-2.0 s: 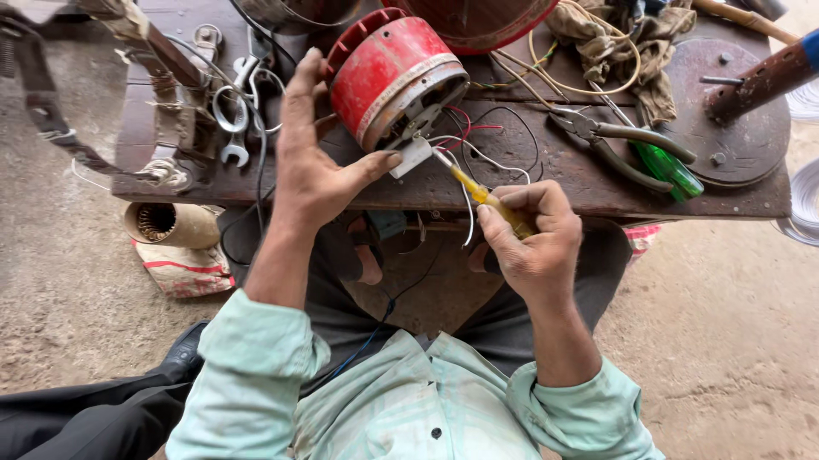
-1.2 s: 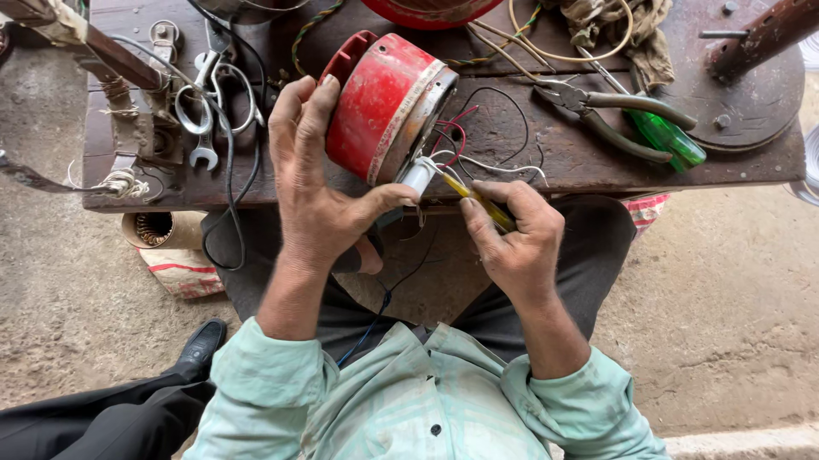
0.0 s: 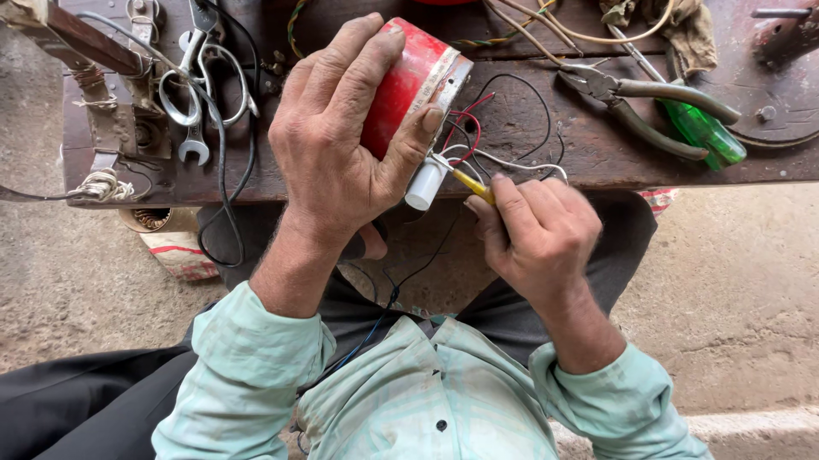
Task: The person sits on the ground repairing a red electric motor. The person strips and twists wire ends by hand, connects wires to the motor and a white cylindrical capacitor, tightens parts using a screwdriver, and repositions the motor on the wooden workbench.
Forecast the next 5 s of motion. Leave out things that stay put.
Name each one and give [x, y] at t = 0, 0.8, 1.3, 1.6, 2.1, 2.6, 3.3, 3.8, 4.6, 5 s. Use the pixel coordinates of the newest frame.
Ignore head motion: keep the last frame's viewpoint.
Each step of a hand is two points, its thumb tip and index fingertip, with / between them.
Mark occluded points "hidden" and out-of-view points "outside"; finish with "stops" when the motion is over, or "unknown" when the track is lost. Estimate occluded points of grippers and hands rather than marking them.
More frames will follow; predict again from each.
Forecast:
red electric motor: [407, 89] [399, 107] [386, 104] stops
yellow screwdriver: [476, 187] [493, 192] [490, 189] [490, 187] [495, 196] [497, 195] [581, 178] [563, 202] [538, 227] [552, 223]
white cylindrical capacitor: [426, 183] [426, 183] [426, 183] [426, 183] [433, 174] [448, 176] [511, 180] [519, 206] [506, 227] [515, 232]
left hand: [434, 112]/[386, 47] [434, 151]/[394, 77] [436, 227]/[352, 109] [420, 219]/[423, 220] [423, 189]/[444, 196] [449, 194]/[461, 184] [531, 201]/[506, 154] [495, 194]/[516, 166] [496, 208]/[518, 191] [508, 218]/[527, 197]
right hand: [476, 198]/[497, 182] [481, 192]/[498, 182] [480, 188]/[497, 184] [481, 190]/[501, 177] [480, 198]/[517, 175] [501, 192]/[510, 168] [536, 185]/[547, 161] [530, 201]/[539, 180] [512, 222]/[528, 202] [529, 225]/[551, 191]

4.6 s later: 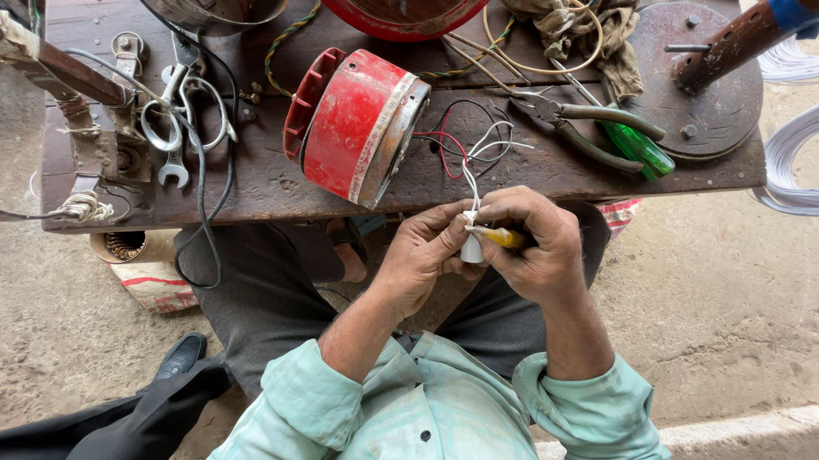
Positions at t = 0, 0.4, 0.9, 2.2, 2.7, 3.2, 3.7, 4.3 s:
yellow screwdriver: [499, 236] [511, 233] [496, 218] [502, 213] [503, 209] [481, 238] [497, 258] [486, 244]
white cylindrical capacitor: [472, 239] [479, 243] [473, 234] [466, 240] [462, 244] [461, 248] [460, 244] [454, 253]
left hand: [462, 222]/[482, 206] [473, 231]/[490, 211] [471, 232]/[476, 203] [467, 235]/[467, 206] [459, 234]/[468, 209] [459, 242]/[464, 216] [461, 241]/[463, 216] [449, 241]/[460, 226]
right hand: [476, 234]/[489, 214] [491, 235]/[508, 203] [487, 231]/[503, 199] [485, 236]/[497, 194] [478, 231]/[495, 184] [470, 242]/[484, 225] [472, 237]/[494, 244] [478, 248]/[489, 237]

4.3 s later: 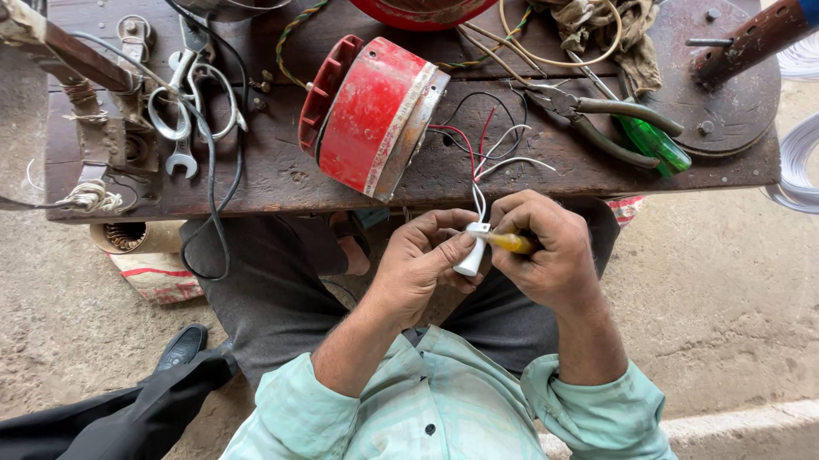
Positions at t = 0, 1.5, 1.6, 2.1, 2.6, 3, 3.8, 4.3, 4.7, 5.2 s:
yellow screwdriver: [504, 240] [608, 116] [606, 118] [568, 117] [515, 236] [478, 240] [455, 255] [456, 253] [470, 250] [556, 241]
white cylindrical capacitor: [471, 249] [495, 154] [497, 160] [474, 232] [441, 292] [456, 341] [486, 360] [487, 360] [488, 360] [442, 330]
left hand: [465, 237]/[475, 221] [491, 189]/[469, 113] [511, 191]/[483, 111] [468, 233]/[455, 172] [430, 276]/[447, 236] [447, 314]/[478, 317] [470, 341]/[486, 337] [471, 340]/[489, 333] [472, 346]/[489, 332] [434, 340]/[450, 324]
right hand: [495, 244]/[508, 234] [571, 125]/[580, 107] [564, 130]/[574, 116] [550, 131]/[569, 126] [493, 240]/[484, 235] [451, 253]/[460, 260] [433, 273]/[447, 281] [435, 272]/[443, 274] [447, 270]/[462, 273] [520, 257]/[515, 256]

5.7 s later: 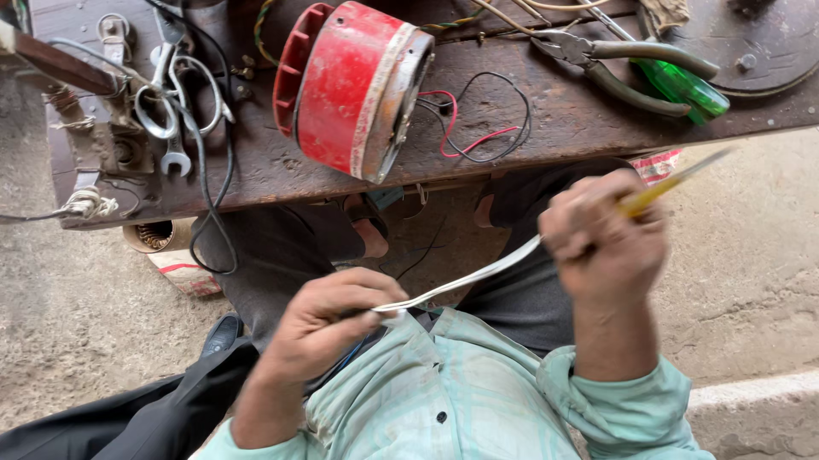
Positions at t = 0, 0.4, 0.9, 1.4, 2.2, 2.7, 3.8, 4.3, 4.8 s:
red electric motor: [354, 91] [354, 91] [354, 91] [361, 85] [347, 95] [361, 74] [361, 92] [356, 95] [356, 97]
yellow screwdriver: [653, 193] [509, 278] [666, 188] [729, 23] [666, 10] [653, 22] [638, 32] stops
white cylindrical capacitor: [388, 316] [404, 322] [502, 207] [548, 75] [534, 26] stops
left hand: [372, 317]/[387, 308] [386, 310]/[401, 311] [298, 203]/[294, 181] [301, 66]/[306, 34] [288, 75]/[284, 49] [274, 121]/[278, 63] [300, 30]/[321, 82] [301, 68]/[309, 73] [294, 55]/[306, 88]
right hand: [598, 202]/[587, 214] [466, 306]/[457, 262] [610, 198]/[586, 196] [662, 27]/[646, 42] [615, 7]/[609, 9] [601, 17]/[601, 15] [594, 21]/[590, 26] stops

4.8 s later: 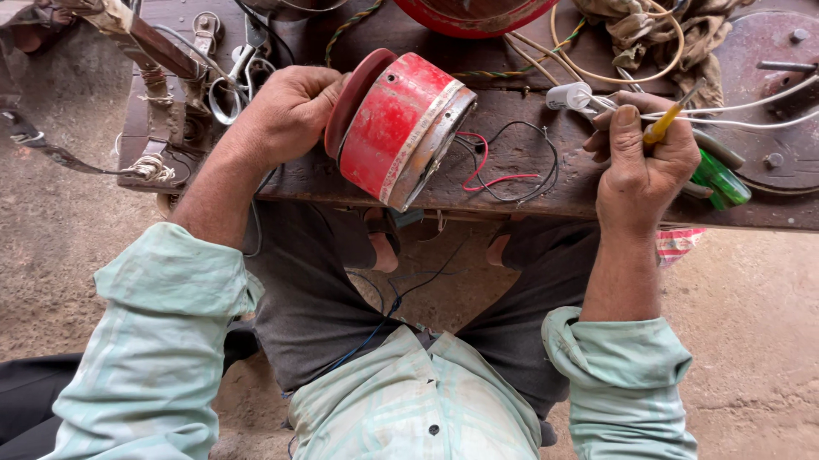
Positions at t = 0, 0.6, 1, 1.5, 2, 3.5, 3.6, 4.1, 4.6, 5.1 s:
red electric motor: [399, 129] [411, 115] [408, 118] [397, 132] [400, 124] stops
yellow screwdriver: [665, 121] [664, 122] [663, 121] [664, 123] [658, 127] [534, 178] [538, 178] [677, 114] [720, 78] [529, 203]
white cylindrical capacitor: [568, 97] [567, 98] [567, 98] [568, 99] [569, 99] [400, 236] [406, 231] [563, 160] [545, 130] [545, 130]
left hand: [353, 82]/[356, 110] [354, 74]/[367, 80] [356, 76]/[364, 95] [348, 85]/[352, 110] [326, 121]/[322, 85] [416, 326]/[390, 258] [420, 327]/[400, 257] [352, 270]/[346, 248] [341, 250]/[332, 227] [382, 208]/[314, 127]
right hand: [625, 106]/[621, 106] [622, 108]/[620, 108] [622, 107]/[618, 109] [626, 107]/[625, 101] [620, 110]/[618, 111] [494, 169]/[470, 179] [501, 169]/[477, 182] [617, 107]/[620, 135] [692, 86]/[684, 118] [478, 203]/[503, 157]

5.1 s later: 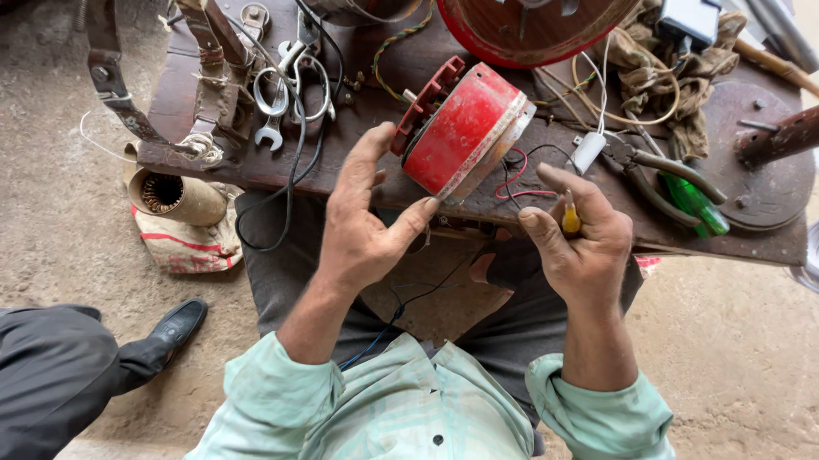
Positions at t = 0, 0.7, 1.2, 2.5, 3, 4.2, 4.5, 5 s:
red electric motor: [465, 132] [469, 140] [471, 148] [473, 151] [472, 150] [477, 117] [481, 132] [503, 116]
yellow screwdriver: [569, 215] [549, 173] [548, 196] [547, 200] [539, 195] [666, 136] [678, 128] [679, 119]
left hand: [431, 208]/[380, 124] [399, 185]/[388, 157] [398, 147]/[402, 188] [420, 184]/[409, 156] [448, 223]/[406, 101] [451, 194]/[439, 74] [458, 216]/[433, 80] [493, 196]/[470, 95]
right hand: [522, 211]/[546, 173] [494, 184]/[526, 125] [493, 199]/[529, 144] [493, 202]/[529, 149] [486, 201]/[524, 141] [654, 147]/[670, 126] [665, 132]/[682, 114] [671, 122]/[684, 109]

